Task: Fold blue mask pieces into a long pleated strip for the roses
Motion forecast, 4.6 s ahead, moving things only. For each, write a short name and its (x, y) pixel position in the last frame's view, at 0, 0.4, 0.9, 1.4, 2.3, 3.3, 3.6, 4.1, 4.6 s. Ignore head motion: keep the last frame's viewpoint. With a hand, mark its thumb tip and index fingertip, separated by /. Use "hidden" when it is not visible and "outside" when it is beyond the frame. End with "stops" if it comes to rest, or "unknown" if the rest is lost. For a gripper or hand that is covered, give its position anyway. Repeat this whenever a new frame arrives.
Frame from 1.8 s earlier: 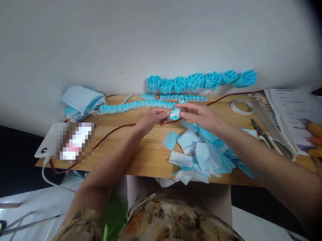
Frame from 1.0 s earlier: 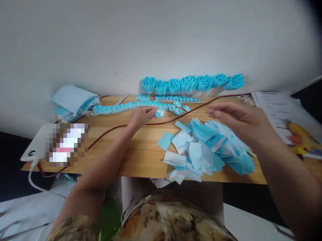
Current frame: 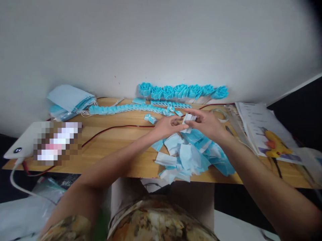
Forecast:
white rectangular mask piece: (190, 119) (183, 126) (173, 124) (152, 124) (144, 128) (143, 130) stops
pile of cut mask pieces: (194, 153) (194, 153) (194, 153) (197, 149) (202, 145) (204, 136) (198, 136) (205, 136) (205, 136)
white power bank: (26, 139) (26, 139) (26, 139) (26, 139) (26, 139) (26, 139) (26, 139) (26, 139) (36, 134)
left hand: (186, 126)/(184, 125) (178, 125)/(173, 131) (168, 124)/(164, 130) (149, 122)/(146, 126) (142, 124)/(145, 121) (138, 128)/(141, 124) (144, 133)/(148, 128) (41, 133)/(22, 125) (44, 140)/(10, 131)
right hand: (186, 122)/(182, 111) (185, 124)/(182, 115) (240, 153)/(243, 134) (198, 164)/(210, 141) (165, 175)/(158, 170) (205, 134)/(201, 120) (198, 138)/(196, 124) (196, 150)/(193, 138) (191, 152)/(183, 142)

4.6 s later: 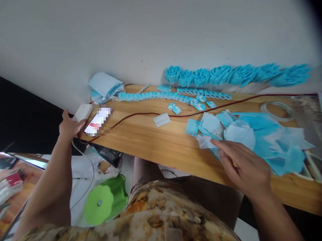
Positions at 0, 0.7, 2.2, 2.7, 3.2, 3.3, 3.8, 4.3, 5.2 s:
white power bank: (82, 114) (129, 131) stops
red and black cable: (181, 116) (181, 116) (171, 116) (188, 80) (209, 56) (207, 55) (197, 48) (210, 58) (212, 95)
left hand: (87, 118)/(68, 109) (129, 140)/(120, 130) (149, 112)/(150, 114) (137, 80)/(140, 79) (141, 57)/(140, 57) (142, 55)/(141, 55) (129, 36)/(129, 26) (148, 42)/(147, 41) (161, 77)/(160, 79)
right hand: (220, 151)/(211, 138) (213, 148)/(203, 137) (192, 115)/(192, 115) unknown

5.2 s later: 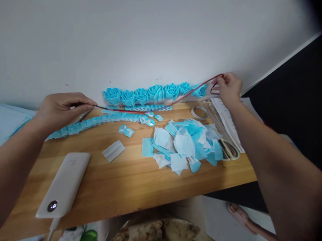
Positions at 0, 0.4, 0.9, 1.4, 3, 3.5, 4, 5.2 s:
red and black cable: (156, 110) (148, 108) (148, 108) (144, 108) (146, 113) (143, 115) (147, 116) (152, 121)
short pleated blue strip: (148, 108) (148, 108) (148, 108) (148, 108) (148, 108) (148, 108) (152, 112) (156, 106)
left hand: (91, 106)/(93, 107) (76, 106)/(82, 105) (78, 104)/(78, 107) (119, 119)/(121, 120) (127, 112)/(131, 113) (136, 113)/(135, 116) (136, 115)/(136, 118) (137, 121)/(142, 122)
right hand: (216, 82)/(210, 81) (199, 104)/(200, 102) unknown

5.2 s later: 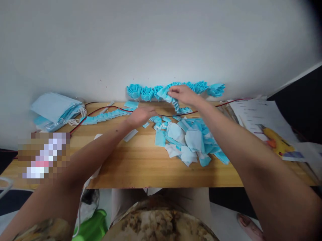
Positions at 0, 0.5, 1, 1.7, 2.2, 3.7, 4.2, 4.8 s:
pile of cut mask pieces: (192, 141) (192, 141) (192, 141) (192, 141) (192, 141) (192, 141) (192, 141) (206, 139)
red and black cable: (166, 115) (165, 114) (154, 118) stops
short pleated blue strip: (172, 100) (170, 120) (167, 143) (156, 151) (157, 158) (159, 157) stops
left hand: (153, 114)/(157, 116) (155, 111)/(158, 113) (141, 115)/(148, 113) (137, 132)/(136, 126) (132, 156)/(137, 153) (139, 157)/(141, 158) (137, 160)/(142, 155) (135, 141)/(140, 139)

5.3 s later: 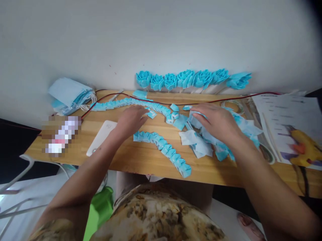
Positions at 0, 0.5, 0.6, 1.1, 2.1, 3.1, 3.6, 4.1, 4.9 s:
red and black cable: (169, 104) (169, 104) (169, 104) (155, 105) (149, 104) (160, 88) (158, 101) (156, 107) (149, 108)
long pleated blue strip: (131, 101) (131, 101) (131, 101) (131, 101) (131, 101) (140, 102) (143, 99) (140, 99) (137, 98)
flat blue rectangular mask piece: (140, 94) (140, 94) (140, 94) (140, 94) hidden (167, 149) stops
left hand: (146, 116)/(148, 112) (145, 112)/(146, 106) (136, 105)/(137, 99) (139, 101)/(142, 103) (143, 105)/(142, 108) (143, 88)/(146, 88) (140, 102)/(144, 103) (136, 104)/(140, 105) (116, 95)/(118, 97)
right hand: (192, 114)/(187, 113) (179, 108)/(173, 104) (183, 103)/(176, 97) (178, 107)/(178, 108) unknown

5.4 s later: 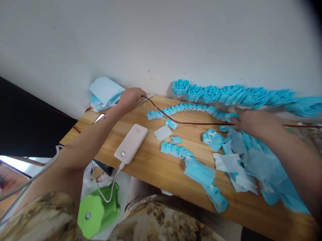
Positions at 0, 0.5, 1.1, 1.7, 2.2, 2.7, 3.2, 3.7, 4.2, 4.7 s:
pile of cut mask pieces: (262, 164) (262, 164) (262, 164) (262, 164) (262, 164) (247, 165) (231, 166) (233, 169) (231, 168) (247, 175)
red and black cable: (184, 123) (182, 130) stops
long pleated blue strip: (191, 107) (184, 106) (194, 109) (198, 109) stops
left hand: (143, 98)/(145, 98) (147, 104)/(147, 105) (158, 112)/(156, 112) (154, 102)/(157, 97) (186, 181)/(218, 181) (248, 192)/(264, 174) (241, 183)/(246, 169) (241, 182)/(252, 163) (244, 184)/(252, 164) (264, 180)/(285, 157)
right hand: (232, 117)/(232, 109) (179, 114)/(170, 114) unknown

